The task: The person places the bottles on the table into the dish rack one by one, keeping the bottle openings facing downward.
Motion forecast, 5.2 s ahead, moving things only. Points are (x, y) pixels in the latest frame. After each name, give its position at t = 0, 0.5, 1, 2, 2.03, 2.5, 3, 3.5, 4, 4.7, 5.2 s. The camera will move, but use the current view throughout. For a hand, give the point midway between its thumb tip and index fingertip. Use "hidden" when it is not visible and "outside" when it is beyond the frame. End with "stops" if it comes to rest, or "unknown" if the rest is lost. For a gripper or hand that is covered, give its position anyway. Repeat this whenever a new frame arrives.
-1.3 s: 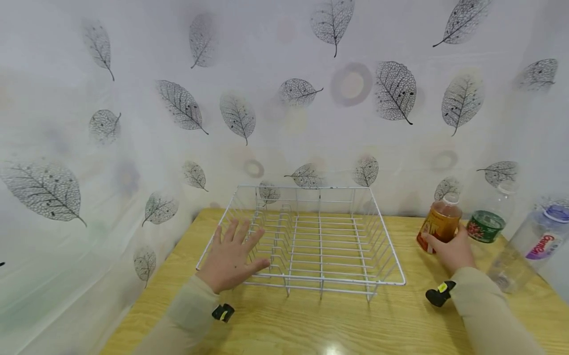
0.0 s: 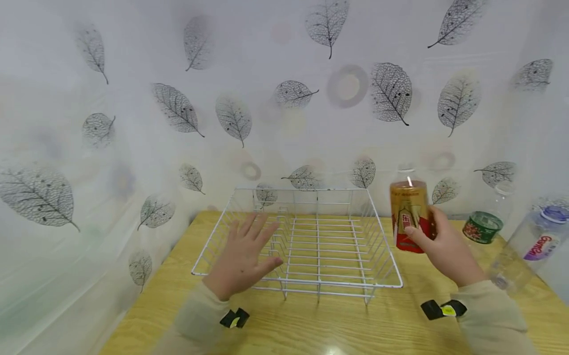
bottle with red and gold label: (410, 212) (332, 247) (317, 253) (334, 241) (334, 241) (335, 253) (343, 252) (345, 251) (344, 244) (325, 212) (311, 187)
left hand: (282, 240) (325, 252) (320, 251) (328, 239) (329, 240) (333, 248) (256, 226) (217, 227) stops
right hand: (415, 216) (343, 246) (322, 252) (335, 222) (335, 223) (331, 230) (339, 228) (342, 226) (347, 218) (326, 191) (312, 168)

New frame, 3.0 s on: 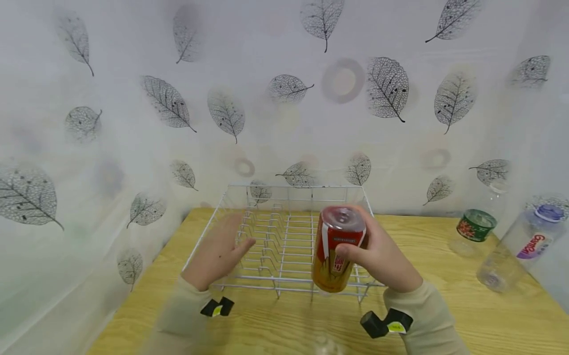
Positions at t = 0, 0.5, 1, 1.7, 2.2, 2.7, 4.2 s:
bottle with red and gold label: (337, 252) (339, 251) (338, 244) (318, 211) (305, 185) (303, 192) (302, 190)
left hand: (249, 224) (209, 225) stops
right hand: (333, 227) (336, 226) (341, 217) (320, 189) (306, 165) (304, 173) (321, 167)

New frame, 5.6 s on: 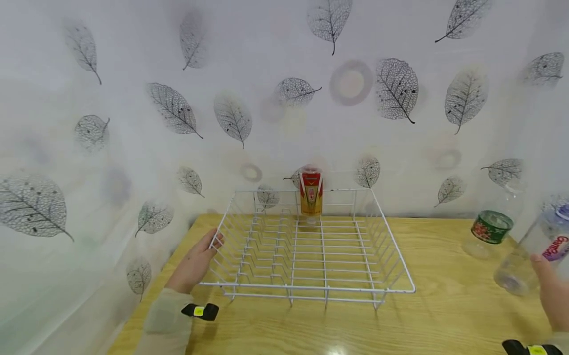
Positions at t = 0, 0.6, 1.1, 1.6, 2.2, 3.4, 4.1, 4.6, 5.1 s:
clear bottle with purple label: (537, 248) (534, 248) (531, 249) (537, 244) (491, 226) (335, 268) (322, 271) (324, 266) (335, 263)
left hand: (215, 236) (214, 235) (215, 235) (215, 235) (213, 235) (326, 266) (329, 275) (319, 268) (338, 270)
right hand: (568, 249) (534, 268) (523, 269) (531, 264) (477, 249) (361, 270) (346, 273) (347, 257) (354, 231)

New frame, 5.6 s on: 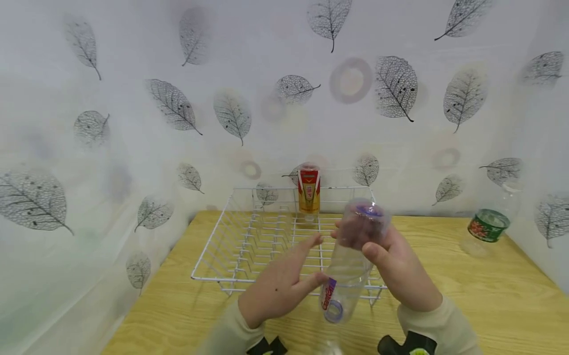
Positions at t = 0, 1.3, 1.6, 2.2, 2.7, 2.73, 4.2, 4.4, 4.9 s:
clear bottle with purple label: (352, 260) (367, 252) (363, 249) (333, 203) (302, 174) (303, 173) (330, 185) stops
left hand: (323, 251) (212, 232) (215, 232) stops
right hand: (353, 225) (368, 215) (370, 212) (349, 167) (305, 139) (304, 138) (333, 171) (336, 170) (367, 158)

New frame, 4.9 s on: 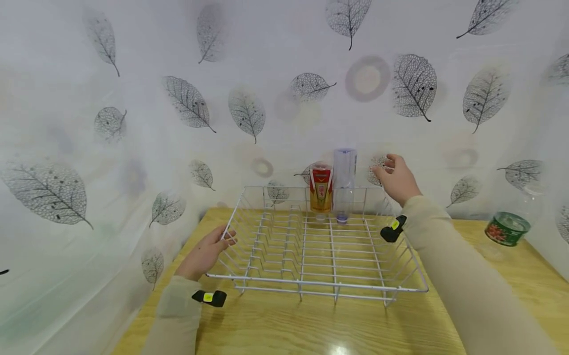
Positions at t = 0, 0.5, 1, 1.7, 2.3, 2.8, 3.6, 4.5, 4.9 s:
clear bottle with green label: (509, 225) (509, 225) (509, 225) (511, 224) (509, 226) (512, 228) (493, 209) (445, 187) (401, 185)
right hand: (382, 158) (463, 154) (550, 188) (506, 232) (496, 237) (489, 240) (470, 220) (427, 202) (393, 201)

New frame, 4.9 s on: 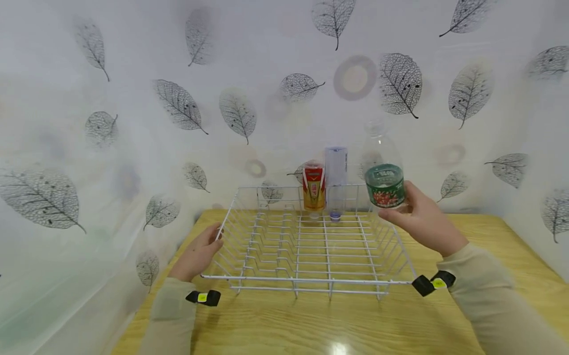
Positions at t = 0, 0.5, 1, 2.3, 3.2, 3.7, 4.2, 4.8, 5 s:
clear bottle with green label: (384, 179) (346, 202) (326, 241) (326, 232) (346, 240) (367, 231) (367, 231) (371, 227) (377, 217)
left hand: (221, 229) (236, 213) (317, 238) (325, 236) (337, 242) (286, 220) (237, 222) (229, 226) (225, 225)
right hand: (382, 197) (357, 214) (341, 239) (366, 207) (347, 226) (365, 216) (367, 213) (374, 207) (384, 195)

